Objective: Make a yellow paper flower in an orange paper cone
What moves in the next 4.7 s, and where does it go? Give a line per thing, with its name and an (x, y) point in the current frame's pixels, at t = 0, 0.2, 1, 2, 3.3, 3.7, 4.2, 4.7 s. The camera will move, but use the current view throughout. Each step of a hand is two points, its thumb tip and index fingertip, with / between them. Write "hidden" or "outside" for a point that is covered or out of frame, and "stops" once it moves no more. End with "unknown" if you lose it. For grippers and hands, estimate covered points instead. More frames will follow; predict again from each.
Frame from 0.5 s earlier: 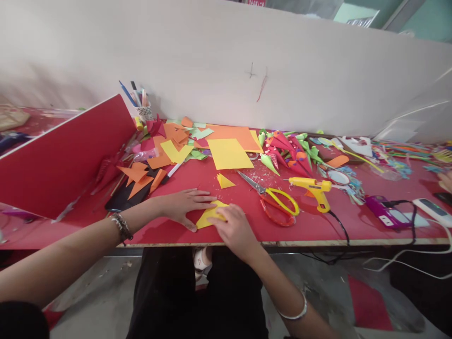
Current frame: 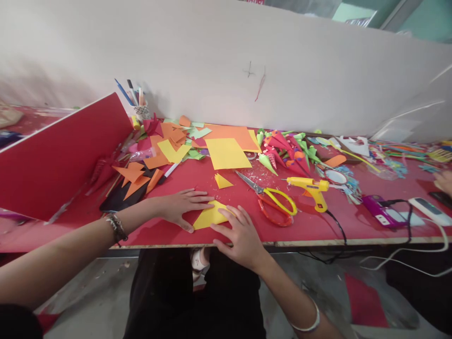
folded yellow paper: (210, 216) (215, 215) (210, 208) (212, 210) (221, 208) (215, 214) (208, 198) (207, 196)
left hand: (193, 232)/(214, 206) (193, 231)/(214, 206) (201, 227)/(209, 217) (190, 221)/(195, 221) (204, 215)/(204, 217) (202, 212)/(199, 209) (193, 202)/(185, 194) (206, 206)/(204, 215)
right hand: (215, 240)/(211, 226) (233, 236)/(228, 222) (219, 222)/(221, 197) (230, 216)/(231, 215) (231, 207)/(226, 191) (230, 202)/(229, 203) (225, 209)/(223, 199) (221, 204)/(223, 202)

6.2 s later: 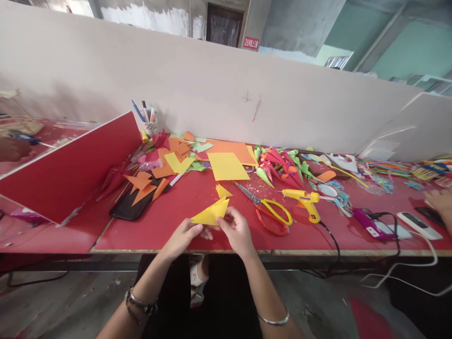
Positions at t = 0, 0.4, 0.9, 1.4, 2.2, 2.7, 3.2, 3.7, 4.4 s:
folded yellow paper: (213, 213) (209, 224) (212, 214) (213, 210) (213, 213) (214, 217) (214, 218) (212, 219) (218, 228)
left hand: (207, 224)/(214, 234) (210, 234)/(206, 242) (214, 224)/(211, 232) (214, 217)/(210, 230) (220, 223)/(218, 232) (220, 220)/(218, 232) (217, 217)/(215, 231) (210, 212)/(209, 227) (216, 221)/(216, 238)
right hand: (218, 218)/(218, 216) (213, 229)/(212, 226) (218, 215)/(215, 226) (218, 216)/(220, 228) (225, 215)/(224, 232) (224, 220)/(224, 238) (221, 219)/(220, 236) (219, 230)/(215, 222) (224, 222)/(225, 223)

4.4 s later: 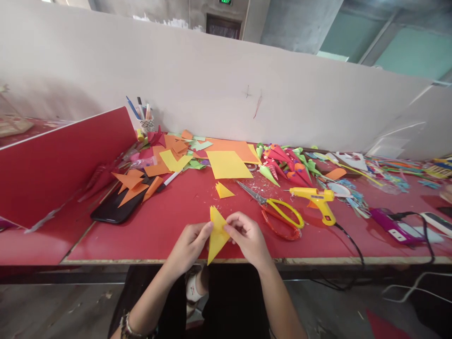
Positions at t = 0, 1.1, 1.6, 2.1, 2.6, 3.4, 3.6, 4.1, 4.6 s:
left hand: (215, 224)/(215, 245) (217, 232)/(223, 249) (222, 229)/(219, 246) (216, 225)/(214, 221) (208, 230)/(209, 234) (211, 276)/(219, 238) (210, 286)/(220, 242) (211, 283)/(219, 241) (212, 244)/(209, 226)
right hand: (225, 225)/(226, 226) (228, 223)/(224, 226) (226, 226)/(224, 229) (224, 228)/(222, 231) (218, 228)/(218, 233) (219, 229)/(220, 232) (219, 229)/(220, 232) (219, 228)/(220, 233) (219, 238)/(218, 234)

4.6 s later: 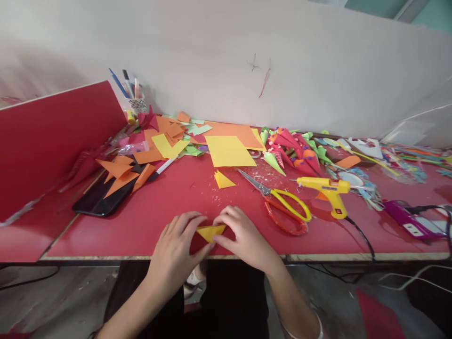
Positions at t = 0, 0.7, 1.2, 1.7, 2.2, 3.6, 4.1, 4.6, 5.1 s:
folded yellow paper: (210, 232) (220, 236) (221, 236) (220, 235) (219, 229) (216, 224) (218, 222) (218, 226) (220, 226)
left hand: (209, 240)/(205, 220) (216, 248)/(219, 239) (212, 252)/(220, 249) (214, 246)/(216, 243) (215, 238)/(215, 239) (214, 230)/(206, 233) (216, 286)/(225, 229) (190, 284)/(223, 235) (183, 274)/(215, 236)
right hand: (216, 234)/(215, 229) (228, 244)/(221, 248) (231, 245)/(223, 246) (233, 240)/(225, 242) (232, 234)/(228, 238) (226, 226)/(228, 233) (226, 225)/(229, 235) (232, 225)/(226, 228) (235, 226)/(227, 229)

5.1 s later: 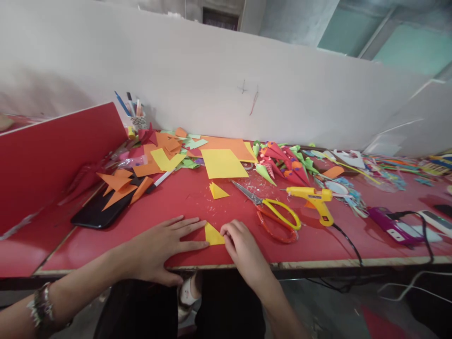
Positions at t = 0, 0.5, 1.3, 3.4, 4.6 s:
thin pale stick: hidden hidden hidden (188, 202) (229, 221)
left hand: (177, 285)/(209, 245) (185, 287)/(213, 244) (207, 244)/(214, 231) (164, 218)/(161, 224) (208, 240)/(207, 235)
right hand: (229, 235)/(221, 238) (225, 237)/(219, 239) (225, 235)/(219, 238) (227, 231)/(223, 224) (234, 221)/(230, 225)

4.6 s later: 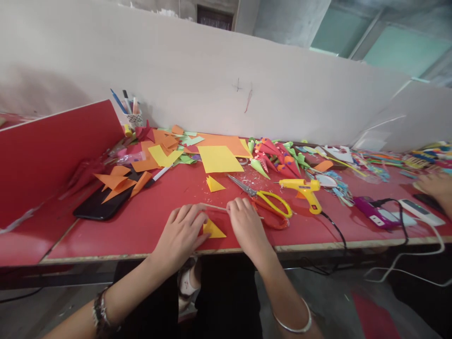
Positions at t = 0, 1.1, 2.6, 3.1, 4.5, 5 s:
folded yellow paper: (213, 230) (211, 226) (207, 222) stops
left hand: (207, 228)/(205, 223) (209, 232)/(212, 234) (206, 230)/(206, 230) (205, 229)/(204, 234) (196, 235)/(201, 234) (196, 228)/(197, 232)
right hand: (231, 211)/(227, 214) (220, 237)/(214, 239) (217, 235)/(211, 235) (216, 233)/(211, 234) (215, 229)/(216, 231) (213, 227)/(214, 229)

